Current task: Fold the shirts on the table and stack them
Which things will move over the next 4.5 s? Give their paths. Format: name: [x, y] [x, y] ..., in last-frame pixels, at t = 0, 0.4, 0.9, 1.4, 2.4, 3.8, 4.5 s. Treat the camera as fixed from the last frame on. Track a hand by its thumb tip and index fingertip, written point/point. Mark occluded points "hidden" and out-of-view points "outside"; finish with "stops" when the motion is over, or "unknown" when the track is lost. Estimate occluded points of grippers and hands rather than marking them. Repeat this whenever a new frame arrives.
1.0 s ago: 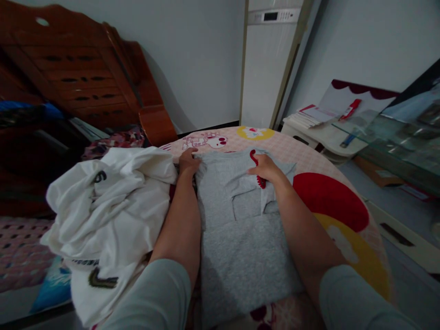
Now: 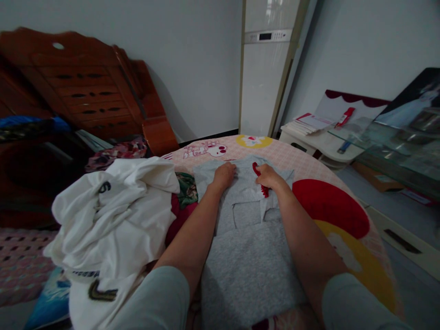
left hand: [234, 172]/[236, 171] [233, 170]/[237, 167] [239, 174]/[240, 175] [238, 177]/[241, 174] [243, 197]/[239, 181] [247, 193]/[244, 180] [250, 198]/[246, 180]
right hand: [260, 181]/[256, 180] [259, 182]/[255, 180] [252, 172]/[255, 174] [261, 167]/[257, 167] [254, 168]/[257, 176] [296, 165]/[295, 161] [262, 164]/[260, 161]

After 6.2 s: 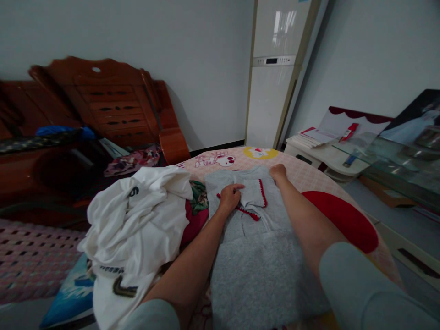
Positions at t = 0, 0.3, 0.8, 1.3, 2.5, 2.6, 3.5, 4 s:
left hand: [236, 193]/[243, 186] [237, 193]/[246, 184] [236, 193]/[241, 185] [244, 197]/[240, 181] [251, 187]/[252, 193] [247, 185]/[251, 190] [252, 193]/[255, 193] [256, 197]/[257, 199]
right hand: [272, 169]/[270, 170] [263, 169]/[265, 168] [267, 167]/[264, 165] [257, 194]/[259, 185] [261, 204]/[255, 185] [264, 197]/[256, 188] [264, 190]/[269, 199] [273, 197]/[271, 199]

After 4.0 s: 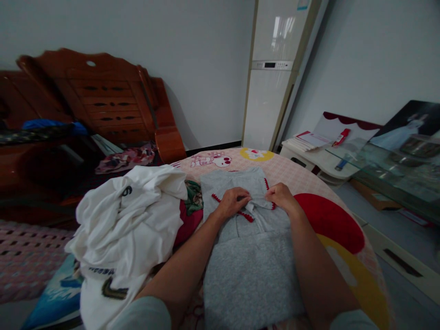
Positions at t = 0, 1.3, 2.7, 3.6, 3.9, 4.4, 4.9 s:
left hand: [251, 199]/[252, 201] [262, 211]/[259, 215] [233, 179]/[234, 178] [241, 215]/[245, 209] [234, 250]/[234, 237] [231, 252]/[231, 236] [229, 252]/[224, 244]
right hand: [268, 199]/[265, 201] [260, 193]/[258, 198] [252, 194]/[253, 185] [262, 190]/[257, 189] [281, 225]/[270, 215] [286, 238]/[284, 232] [288, 240]/[295, 236]

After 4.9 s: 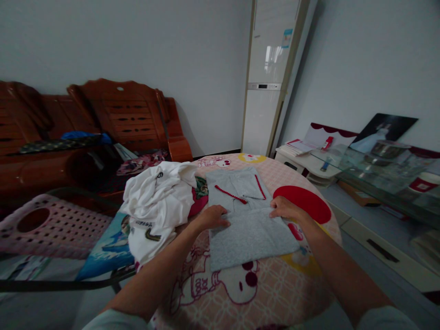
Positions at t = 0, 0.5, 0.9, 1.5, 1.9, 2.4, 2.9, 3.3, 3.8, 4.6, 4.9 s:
gray T-shirt with red trim: [246, 213] [246, 211] [243, 200] [238, 197] [236, 198] [235, 199] [238, 200] [237, 199] [240, 190] [242, 200] [242, 200]
left hand: [227, 224]/[224, 220] [229, 216]/[225, 218] [219, 177]/[220, 176] [222, 174]/[222, 168] [231, 190]/[229, 183] [219, 184]/[214, 179] [213, 178]/[206, 173] [212, 176]/[210, 176] [212, 178]/[213, 176] [210, 201]/[220, 202] [241, 207]/[242, 205]
right hand: [272, 216]/[276, 213] [274, 208]/[270, 205] [263, 173]/[260, 171] [252, 170]/[249, 166] [243, 186]/[244, 180] [248, 183]/[249, 179] [251, 176]/[252, 173] [251, 173]/[252, 171] [267, 178]/[268, 175] [270, 191]/[265, 192] [258, 196]/[254, 196]

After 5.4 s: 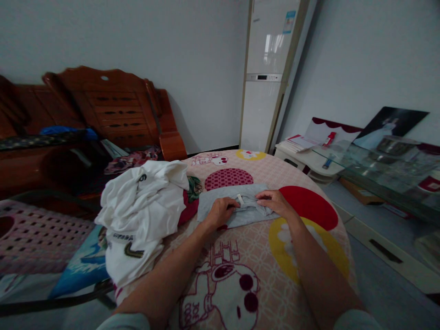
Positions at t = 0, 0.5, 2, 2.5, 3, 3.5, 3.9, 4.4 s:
left hand: [234, 209]/[240, 209] [232, 211]/[241, 211] [251, 225]/[257, 209] [252, 230]/[257, 212] [237, 209]/[238, 195] stops
right hand: [258, 202]/[256, 200] [266, 203]/[259, 203] [270, 198]/[272, 200] [254, 198]/[250, 190] [253, 199]/[251, 190] [257, 194]/[253, 189] [263, 192]/[265, 190] [262, 192]/[262, 190]

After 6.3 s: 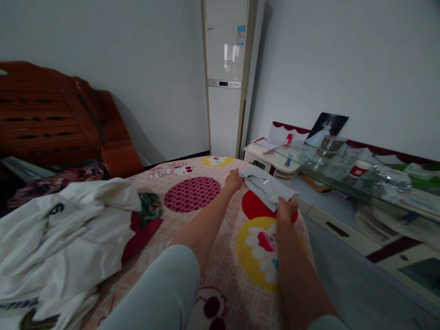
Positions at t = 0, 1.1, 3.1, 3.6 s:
white T-shirt with black lettering: [72, 218] [64, 220] [210, 205] [200, 207]
left hand: [242, 177]/[242, 171] [116, 189]/[115, 175] [196, 231]/[205, 208] [180, 201]/[181, 202]
right hand: [280, 198]/[283, 195] [222, 205]/[219, 201] [252, 193]/[251, 186] unknown

